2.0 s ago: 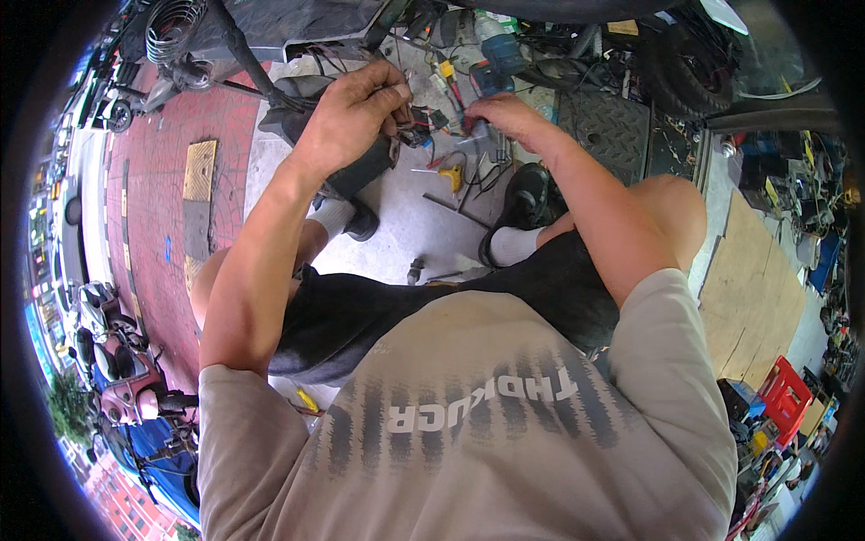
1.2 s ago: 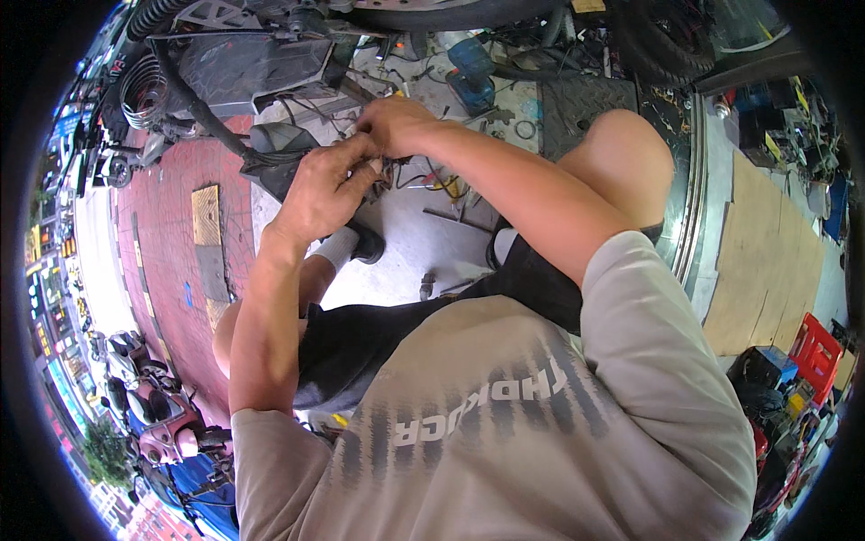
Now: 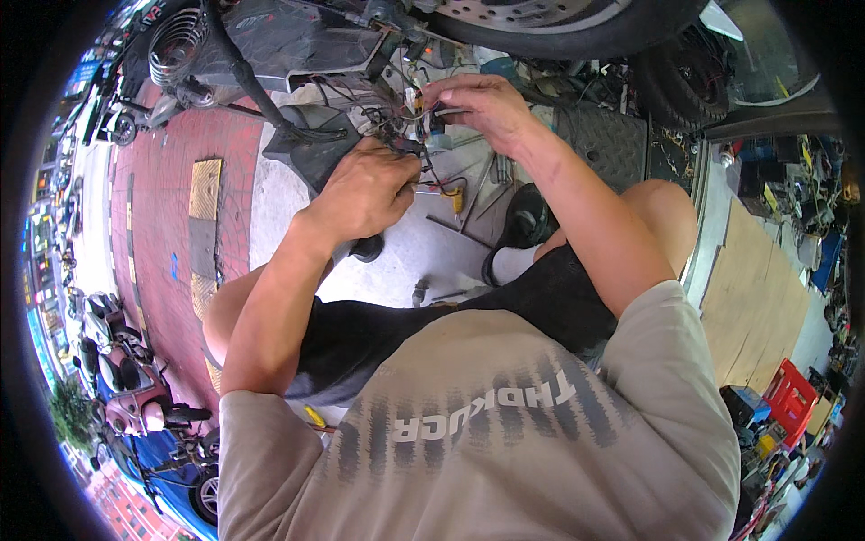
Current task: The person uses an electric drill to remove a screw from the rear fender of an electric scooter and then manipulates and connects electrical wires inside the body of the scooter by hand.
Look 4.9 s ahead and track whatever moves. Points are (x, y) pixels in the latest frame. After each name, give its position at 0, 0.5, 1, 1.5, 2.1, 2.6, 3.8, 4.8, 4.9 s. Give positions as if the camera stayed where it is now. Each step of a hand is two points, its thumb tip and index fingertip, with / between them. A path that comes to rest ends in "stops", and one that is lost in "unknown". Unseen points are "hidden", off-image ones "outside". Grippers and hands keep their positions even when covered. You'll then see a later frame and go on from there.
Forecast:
bundle of electrical wires with connectors: (412, 135) (409, 132) (414, 134) (412, 137) (399, 137) (415, 142) (417, 128) (399, 151) (400, 152)
left hand: (409, 189)/(407, 180) (398, 115)/(399, 104) (406, 124)/(405, 116) (401, 126)/(399, 126) (391, 125)/(391, 122) (411, 109)/(412, 107) (406, 86)/(413, 86) (383, 120)/(386, 121) (386, 120)/(388, 122)
right hand: (443, 93)/(430, 91) (434, 118)/(418, 111) (441, 118)/(424, 112) (429, 124)/(426, 114) (431, 107)/(430, 92) (427, 121)/(434, 129) (421, 100)/(436, 108) (410, 76)/(415, 88) (412, 74)/(417, 87)

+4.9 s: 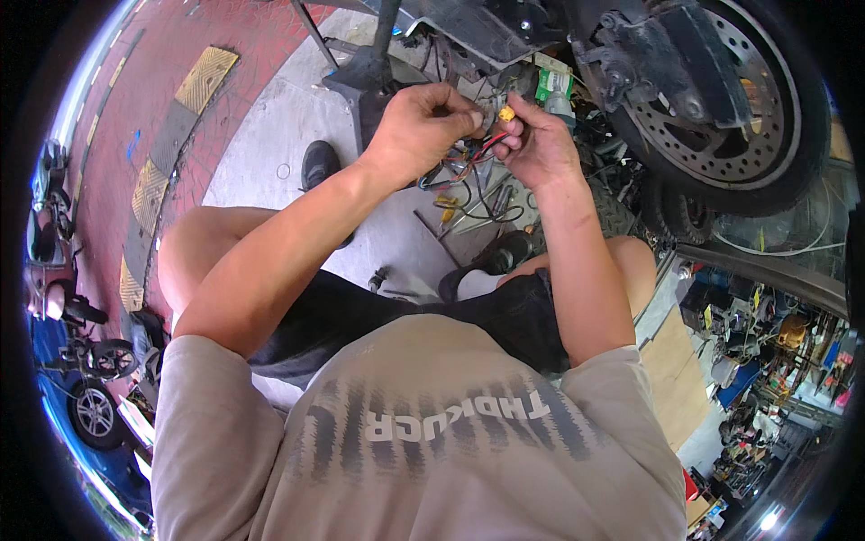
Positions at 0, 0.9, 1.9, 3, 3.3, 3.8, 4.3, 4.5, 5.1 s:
right hand: (513, 93)/(509, 105) (515, 97)/(500, 110) (502, 111)/(504, 124) (500, 111)/(492, 111) (497, 110)/(496, 114) (492, 112)/(498, 122) (493, 112)/(499, 123) (497, 109)/(499, 121) (504, 98)/(491, 114)

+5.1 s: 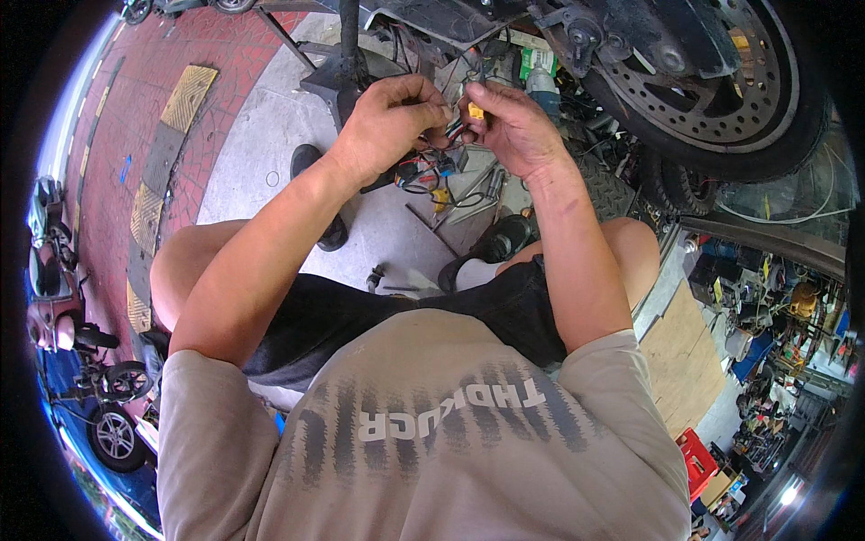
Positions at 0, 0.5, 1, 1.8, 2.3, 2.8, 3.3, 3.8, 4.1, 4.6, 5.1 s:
bundle of electrical wires with connectors: (443, 146) (438, 155) (439, 156) (437, 152) (445, 153) (445, 154) (456, 149) (467, 148) (474, 144) (485, 138) (479, 122)
left hand: (445, 111)/(443, 117) (446, 114)/(452, 120) (448, 114)/(452, 121) (446, 113)/(446, 122) (453, 123)/(443, 126) (459, 120)/(448, 121) (469, 112)/(459, 117) (480, 108)/(469, 115) (475, 107)/(471, 107) (492, 85)/(488, 76) (490, 67)/(488, 67)
right hand: (477, 80)/(465, 98) (480, 71)/(467, 85) (475, 72)/(465, 89) (462, 78)/(458, 97) (455, 88)/(460, 107) (453, 94)/(462, 115) (475, 133)/(474, 118) (481, 123)/(477, 116) (494, 119)/(489, 116) (501, 105)/(503, 104) (504, 74)/(513, 70)

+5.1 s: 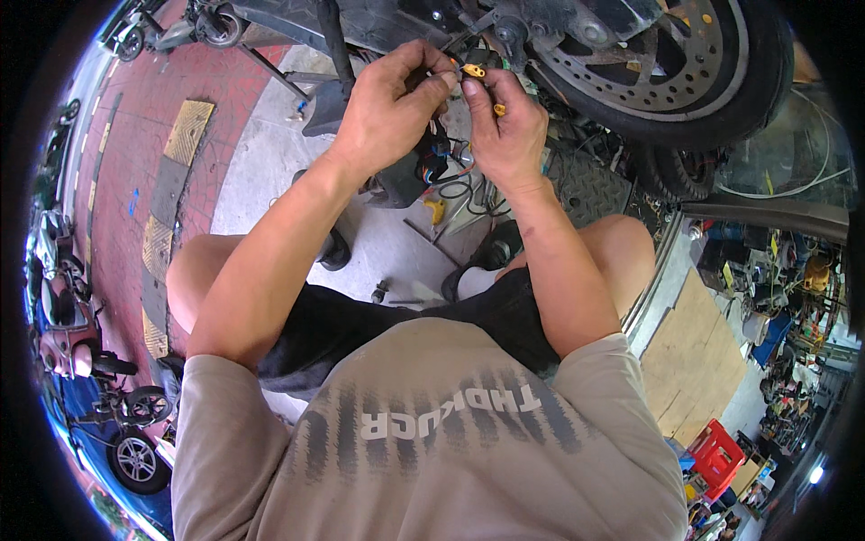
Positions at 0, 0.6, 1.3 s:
left hand: (450, 78)/(449, 78) (434, 73)/(440, 73) (426, 88)/(430, 94)
right hand: (467, 83)/(477, 78) (449, 107)/(450, 120) (457, 92)/(453, 90)

